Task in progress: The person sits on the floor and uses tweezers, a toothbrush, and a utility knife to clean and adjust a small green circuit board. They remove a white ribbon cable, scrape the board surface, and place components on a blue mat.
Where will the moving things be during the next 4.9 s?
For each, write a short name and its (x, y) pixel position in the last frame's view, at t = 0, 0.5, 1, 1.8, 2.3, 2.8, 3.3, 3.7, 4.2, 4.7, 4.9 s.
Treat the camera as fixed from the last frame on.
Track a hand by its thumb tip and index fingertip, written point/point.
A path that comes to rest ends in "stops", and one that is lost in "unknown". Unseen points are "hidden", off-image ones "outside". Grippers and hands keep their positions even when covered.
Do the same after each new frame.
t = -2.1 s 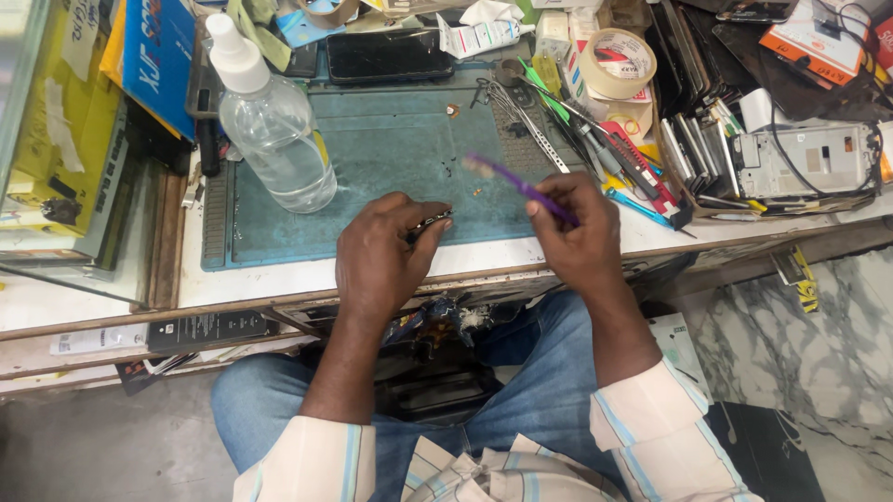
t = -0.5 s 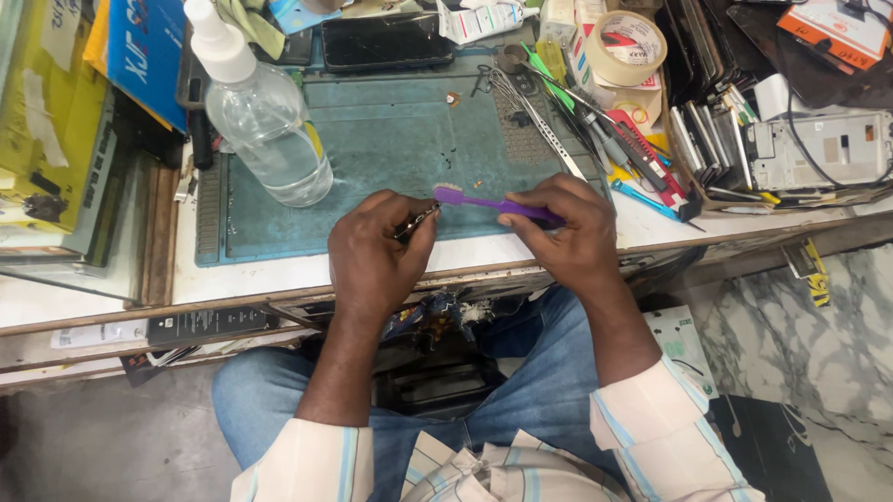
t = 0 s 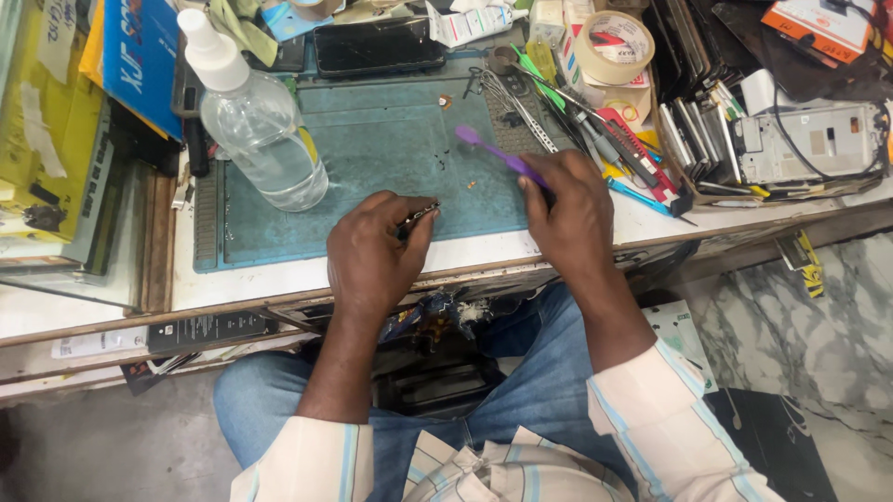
small green circuit board: (417, 215) (422, 213) (426, 220) (427, 220) (427, 218) (428, 217) (426, 217) (428, 214) (425, 210) (436, 222) (443, 203)
purple toothbrush: (511, 162) (528, 146) stops
perforated metal tweezers: (532, 121) (530, 102) (551, 169) (511, 184) (506, 184) (491, 189) (532, 170) (526, 178) (503, 181) (494, 193) (513, 175)
left hand: (432, 215)/(428, 205) (433, 217)/(436, 199) (438, 223)/(437, 208) (437, 224)/(433, 214) (436, 223)/(430, 214) (436, 224)/(430, 214) (441, 220)/(439, 205) (426, 220)/(442, 196) (435, 219)/(439, 192) (446, 231)/(437, 214) (440, 229)/(428, 191)
right hand: (524, 181)/(526, 156) (549, 120)/(543, 96) (537, 160)/(550, 124) (469, 201)/(467, 190) (468, 198)/(466, 192) (458, 205)/(454, 195) (488, 186)/(488, 175) (497, 189)/(494, 177) (469, 211)/(465, 197) (466, 212)/(466, 208) (477, 198)/(480, 196)

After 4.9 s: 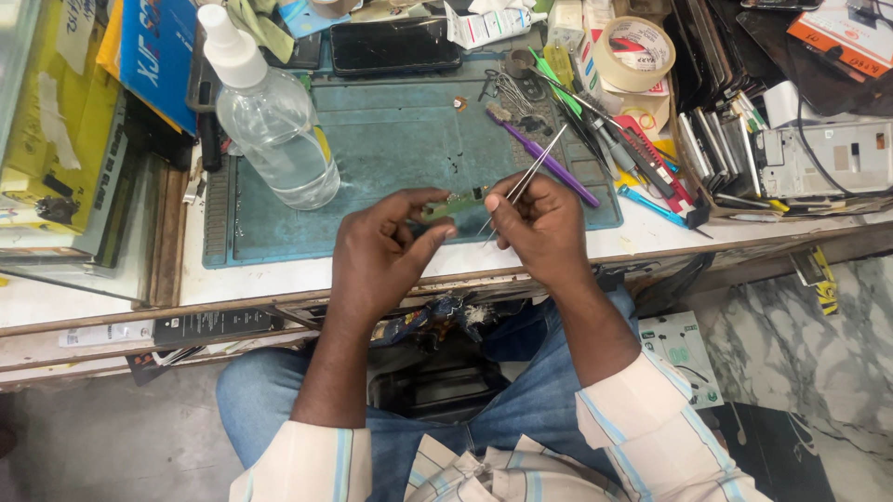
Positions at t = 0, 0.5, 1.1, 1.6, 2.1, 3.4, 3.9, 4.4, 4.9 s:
perforated metal tweezers: (525, 181) (543, 171) (535, 196) (520, 199) (521, 200) (519, 200) (521, 200) (515, 207) (513, 207)
right hand: (488, 203)/(491, 200) (499, 189)/(502, 187) (493, 194)/(510, 170) (482, 201)/(486, 188) (482, 200)/(486, 188) (479, 199)/(482, 190) (482, 199)/(483, 193) stops

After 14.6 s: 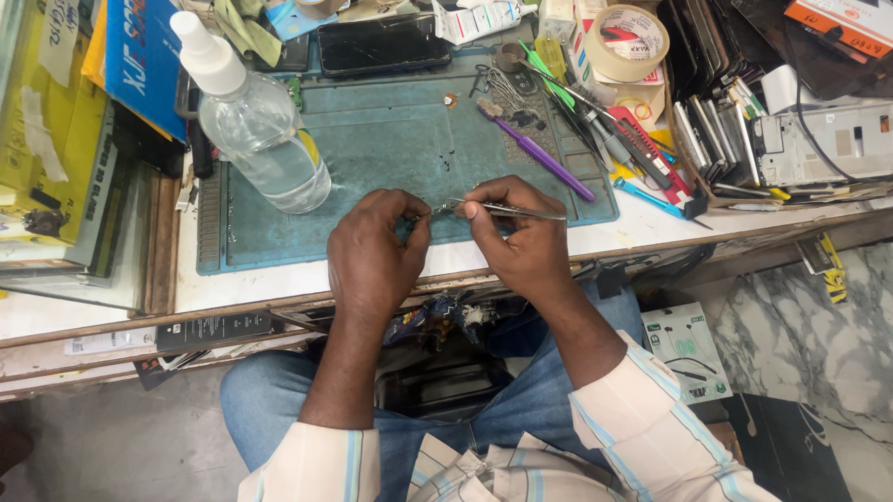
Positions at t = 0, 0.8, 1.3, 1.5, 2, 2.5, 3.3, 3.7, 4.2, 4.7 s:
small green circuit board: (442, 209) (443, 210) (443, 211) (444, 211) (449, 206) (449, 206) (416, 165) (421, 240) (447, 250) (470, 258)
perforated metal tweezers: (508, 209) (510, 203) (506, 203) (508, 197) (524, 187) (500, 166) (446, 119) (460, 212) (498, 213) (530, 214)
left hand: (426, 222)/(420, 213) (427, 223)/(419, 216) (427, 223)/(421, 217) (428, 223)/(421, 217) (429, 221)/(419, 221) (430, 221)/(421, 216) (408, 173)/(399, 169) (402, 254)/(394, 246) (454, 381)/(444, 379) (450, 276)/(444, 269)
right hand: (469, 207)/(471, 200) (473, 202)/(473, 197) (470, 205)/(471, 200) (470, 202)/(472, 197) (495, 191)/(490, 184) (477, 194)/(480, 173) (435, 152)/(448, 140) (456, 250)/(465, 227) (524, 395)/(529, 371) (512, 251)/(515, 233)

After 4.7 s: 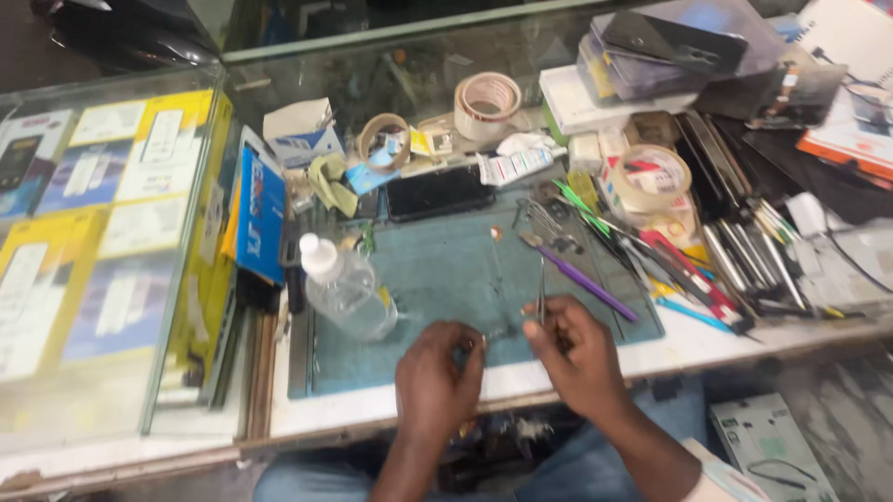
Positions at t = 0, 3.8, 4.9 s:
small green circuit board: (495, 336) (488, 264) (481, 274)
perforated metal tweezers: (541, 300) hidden (534, 270)
left hand: (479, 351)/(475, 345) (472, 273)/(468, 267) (467, 283)/(463, 272)
right hand: (528, 330)/(530, 315) (807, 21)/(790, 38) (508, 274)/(508, 259)

